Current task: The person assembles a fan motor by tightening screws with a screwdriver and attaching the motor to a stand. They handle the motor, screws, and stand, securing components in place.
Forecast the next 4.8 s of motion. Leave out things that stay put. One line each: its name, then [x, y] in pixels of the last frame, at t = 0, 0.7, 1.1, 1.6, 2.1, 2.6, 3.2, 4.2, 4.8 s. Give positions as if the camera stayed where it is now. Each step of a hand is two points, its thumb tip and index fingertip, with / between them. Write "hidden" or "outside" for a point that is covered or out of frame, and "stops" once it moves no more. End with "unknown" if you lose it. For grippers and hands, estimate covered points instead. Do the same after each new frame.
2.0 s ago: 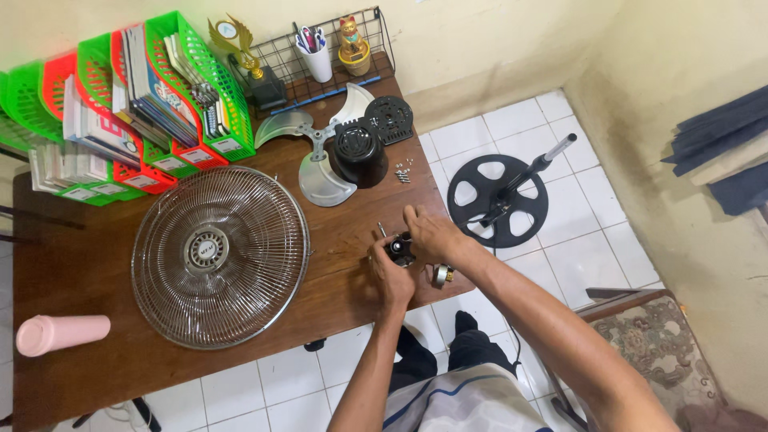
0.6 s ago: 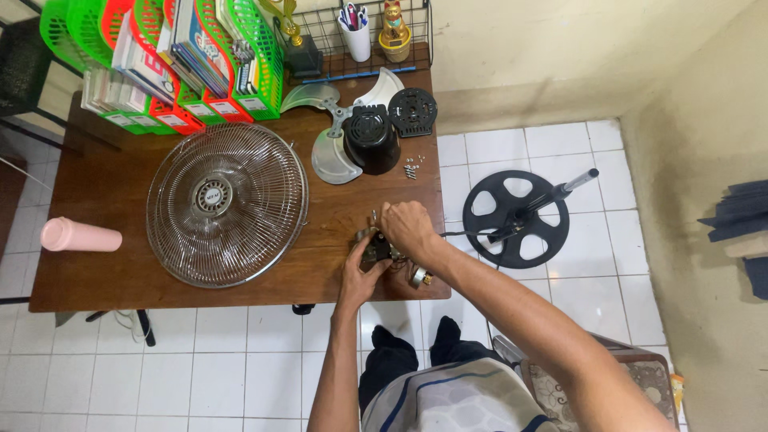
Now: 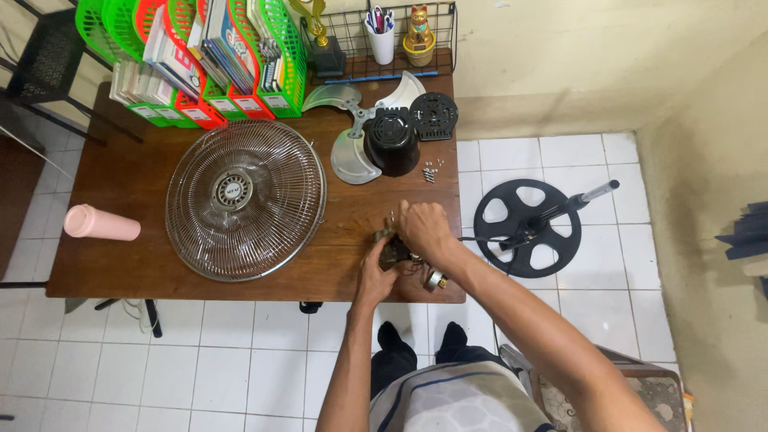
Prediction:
left hand: [413, 264]/[392, 234] [406, 263]/[386, 242] [405, 263]/[386, 242] [405, 263]/[386, 239] [411, 268]/[388, 241] [389, 261]/[375, 226] [390, 264]/[375, 229] [384, 266]/[373, 231] [397, 202]/[398, 200]
right hand: [401, 225]/[408, 222] [411, 224]/[410, 213] [396, 220]/[410, 217] [412, 225]/[407, 212] [411, 227]/[418, 225] [406, 229]/[412, 229] [400, 230]/[407, 236] [430, 233]/[430, 228] [425, 225]/[429, 214]

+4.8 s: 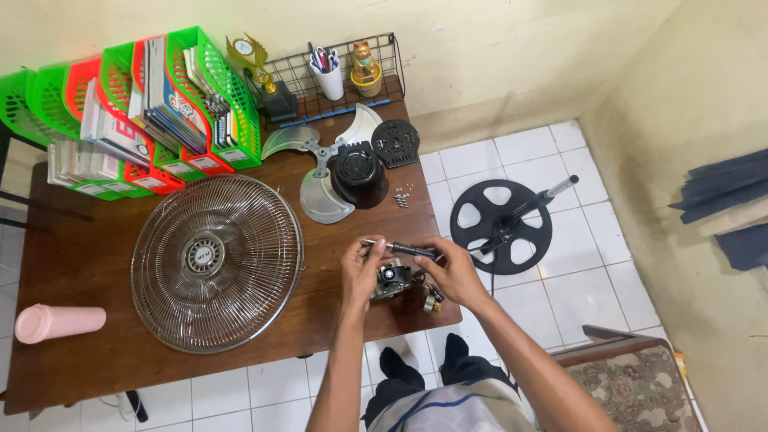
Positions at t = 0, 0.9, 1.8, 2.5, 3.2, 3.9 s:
black-handled screwdriver: [402, 248] [408, 222] [407, 215] stops
left hand: [382, 242]/[383, 239] [388, 222]/[387, 218] [378, 228]/[373, 218] [366, 269]/[359, 267] [362, 285]/[382, 282] [382, 262]/[395, 272]
right hand: [415, 260]/[416, 248] [423, 218]/[423, 210] [425, 208]/[423, 201] [412, 252]/[413, 234] [394, 287]/[398, 267] [409, 314]/[400, 289]

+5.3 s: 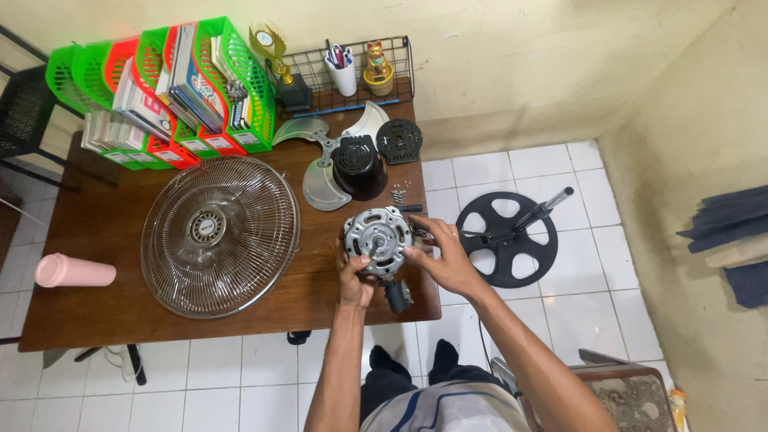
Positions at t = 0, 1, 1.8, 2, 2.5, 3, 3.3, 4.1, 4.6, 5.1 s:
metal fan motor: [378, 241] [402, 218] [497, 193] [533, 192] [586, 191] [570, 191] [573, 200] [626, 251] [625, 258] [635, 213]
left hand: [366, 259]/[356, 224] [385, 232]/[395, 206] [495, 205]/[492, 180] [543, 200]/[533, 172] [594, 204]/[579, 177] [591, 204]/[571, 174] [594, 218]/[571, 186] [647, 276]/[615, 236] [654, 288]/[620, 243] [649, 270]/[628, 251]
right hand: [405, 251]/[410, 217] [465, 222]/[464, 212] [579, 209]/[581, 204] [625, 204]/[626, 197] [702, 134]/[701, 132] [641, 150]/[638, 137] [624, 182]/[620, 162] [660, 268]/[640, 254] [651, 275]/[643, 260] [671, 237]/[658, 222]

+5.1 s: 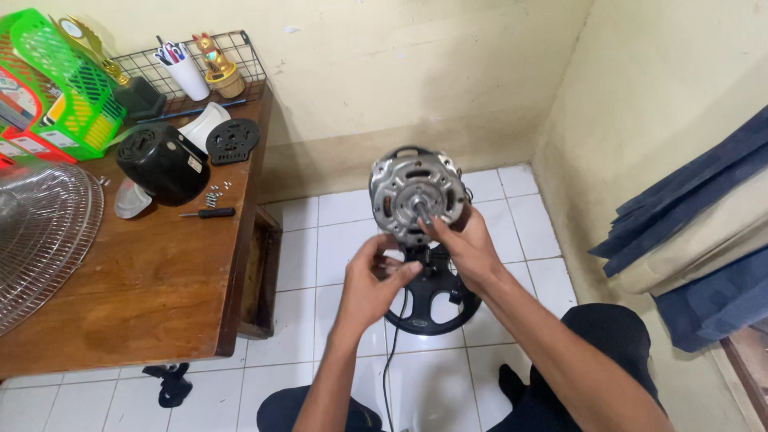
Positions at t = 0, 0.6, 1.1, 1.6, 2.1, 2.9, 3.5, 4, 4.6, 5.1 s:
metal fan motor: [416, 196] [383, 119] [383, 128] [380, 130] [380, 136] [389, 133] [387, 144] [388, 153] [390, 155] [393, 157]
left hand: [415, 268]/[399, 244] [393, 179]/[388, 156] [396, 173]/[385, 150] [393, 172]/[385, 156] [393, 175]/[387, 158] [402, 189]/[390, 168] [400, 187]/[391, 166] [398, 195]/[383, 180] [403, 191]/[391, 173] [404, 191]/[400, 177]
right hand: [431, 217]/[429, 202] [392, 143]/[399, 108] [388, 149]/[403, 118] [386, 154]/[401, 115] [388, 162]/[401, 117] [390, 162]/[411, 122] [391, 171]/[412, 125] [395, 182]/[410, 129] [394, 185]/[409, 143] [404, 187]/[407, 142]

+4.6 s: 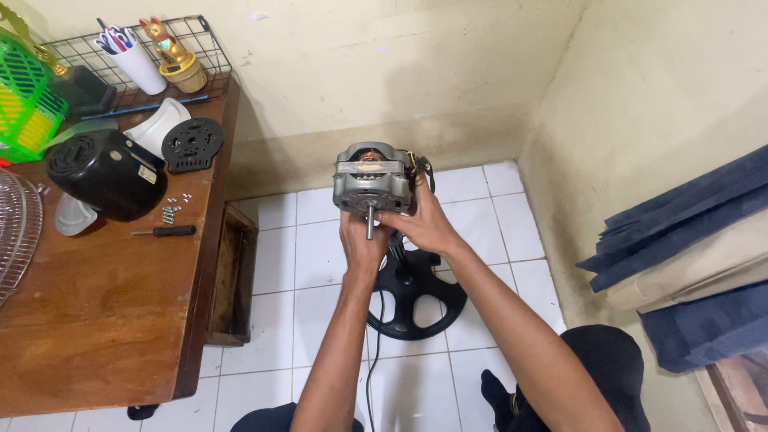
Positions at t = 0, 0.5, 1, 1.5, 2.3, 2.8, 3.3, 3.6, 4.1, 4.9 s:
left hand: [387, 216]/[375, 197] [389, 215]/[385, 200] [330, 213]/[299, 168] [362, 157]/[364, 146] [386, 218]/[388, 196] [398, 213]/[393, 194] [399, 208]/[394, 192] [401, 217]/[392, 199] [360, 210]/[367, 179] [354, 152]/[354, 150]
right hand: [378, 216]/[394, 167] [388, 218]/[392, 164] [411, 214]/[407, 199] [379, 160]/[379, 135] [377, 159]/[366, 139] [374, 156]/[365, 136] [369, 158]/[367, 134] [371, 161]/[373, 138] [373, 161]/[372, 139] [375, 155]/[373, 136]

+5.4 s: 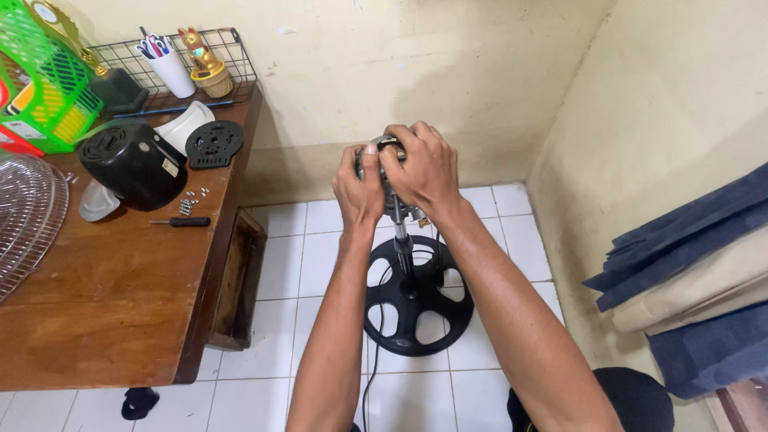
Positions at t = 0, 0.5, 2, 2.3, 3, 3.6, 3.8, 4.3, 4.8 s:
black-handled screwdriver: [182, 222] [182, 222] [149, 214] [156, 215] [219, 253] [346, 250] [384, 255] [450, 285] [474, 258]
small silver screw: hidden hidden [145, 274] [139, 276] [141, 283] [271, 250] [360, 249] [423, 268] hidden
left hand: [370, 146]/[369, 149] [359, 154]/[352, 145] [149, 252]/[145, 250] [151, 251]/[146, 249] [149, 260]/[147, 259] [281, 241]/[278, 219] [373, 247]/[358, 217] [431, 272]/[417, 248] [413, 208]/[380, 196]
right hand: [388, 149]/[388, 133] [381, 149]/[392, 125] [159, 221]/[157, 206] [170, 223]/[171, 209] [233, 267]/[233, 253] [363, 274]/[357, 261] [404, 285]/[397, 270] [467, 297]/[451, 291] [487, 270]/[474, 262]

